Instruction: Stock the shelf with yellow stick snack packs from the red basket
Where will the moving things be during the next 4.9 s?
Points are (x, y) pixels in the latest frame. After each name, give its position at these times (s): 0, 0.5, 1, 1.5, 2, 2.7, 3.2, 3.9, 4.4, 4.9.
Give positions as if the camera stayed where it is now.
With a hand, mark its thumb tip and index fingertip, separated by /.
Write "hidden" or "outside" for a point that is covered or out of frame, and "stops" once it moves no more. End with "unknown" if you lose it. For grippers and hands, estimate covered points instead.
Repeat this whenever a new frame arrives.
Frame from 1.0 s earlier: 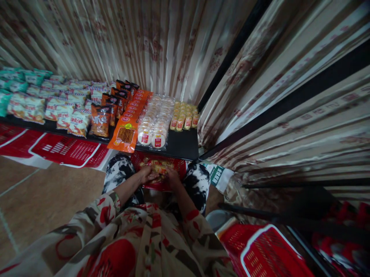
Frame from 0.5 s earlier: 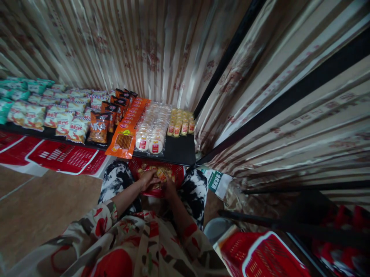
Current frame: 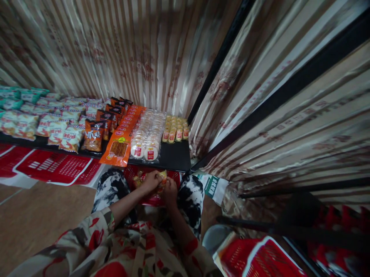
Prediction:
yellow stick snack pack: (163, 178) (170, 168) (175, 159) (178, 149) (180, 142) (179, 138) stops
left hand: (161, 177)/(161, 178) (167, 166)/(167, 169) (174, 158)/(174, 158) (174, 150)/(176, 149) (174, 145)/(178, 145) (171, 144)/(174, 142) (172, 146)/(172, 137) (172, 147)/(171, 138) (173, 150)/(176, 145) (171, 161)/(177, 159)
right hand: (169, 181)/(165, 178) (167, 174)/(171, 168) (173, 163)/(176, 158) (176, 151)/(180, 148) (178, 144)/(183, 143) (178, 140)/(183, 139) (179, 141)/(182, 138) (178, 141)/(181, 139) (179, 142)/(183, 140) (180, 150)/(180, 148)

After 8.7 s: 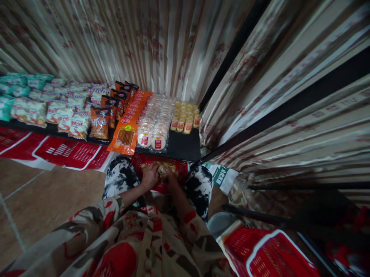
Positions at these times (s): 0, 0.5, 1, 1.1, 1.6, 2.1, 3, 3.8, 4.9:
yellow stick snack pack: (162, 171) (162, 173) (164, 168) (165, 167) (174, 155) (183, 148) (194, 138) (199, 127) (197, 126)
left hand: (157, 171)/(161, 166) (157, 171)/(159, 169) (159, 173)/(160, 168) (161, 175)/(163, 168) (170, 163)/(170, 158) (176, 154)/(179, 151) (187, 141)/(191, 139) (186, 139)/(190, 132) (189, 137)/(192, 133)

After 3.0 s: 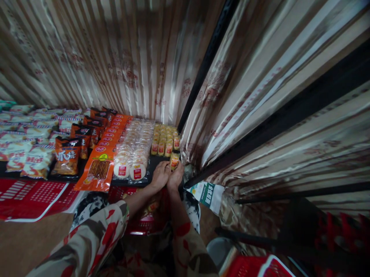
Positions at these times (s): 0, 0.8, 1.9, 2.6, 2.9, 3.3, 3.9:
yellow stick snack pack: (174, 162) (178, 150) (177, 148) stops
left hand: (167, 166)/(171, 163) (167, 163)/(171, 156) stops
right hand: (171, 166)/(177, 160) (176, 154)/(182, 149) (174, 157)/(176, 149) (175, 157)/(174, 151) stops

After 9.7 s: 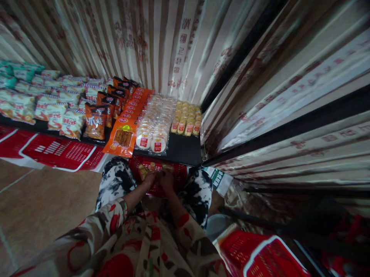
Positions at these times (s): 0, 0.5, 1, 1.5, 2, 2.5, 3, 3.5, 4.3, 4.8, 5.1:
yellow stick snack pack: hidden (161, 176) (164, 176) (167, 172) (172, 161) (176, 153) (177, 147) (178, 140) (175, 131) stops
left hand: (158, 173)/(159, 174) (160, 179)/(161, 172) (163, 180)/(161, 178) (167, 174)/(164, 173) (172, 162)/(170, 161) (171, 162)/(172, 156) (172, 161)/(177, 152) (175, 155)/(179, 146) (177, 142)/(178, 136) stops
right hand: (161, 172)/(158, 172) (161, 173)/(160, 174) (161, 169)/(162, 170) (169, 161)/(168, 166) (175, 160)/(175, 157) (178, 157)/(179, 153) (178, 152)/(179, 146) (179, 146)/(179, 140) (178, 138)/(177, 132) stops

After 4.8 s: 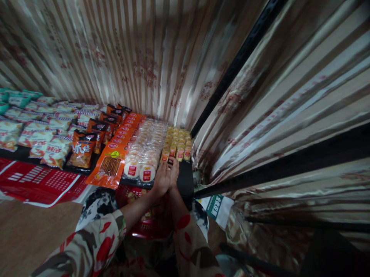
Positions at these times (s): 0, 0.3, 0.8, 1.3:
left hand: (167, 169)/(169, 162) (168, 168)/(168, 161) (169, 170)/(170, 162) (167, 193)/(171, 184)
right hand: (169, 165)/(168, 159) (167, 164)/(167, 159) (169, 165)/(169, 159) (165, 184)/(162, 178)

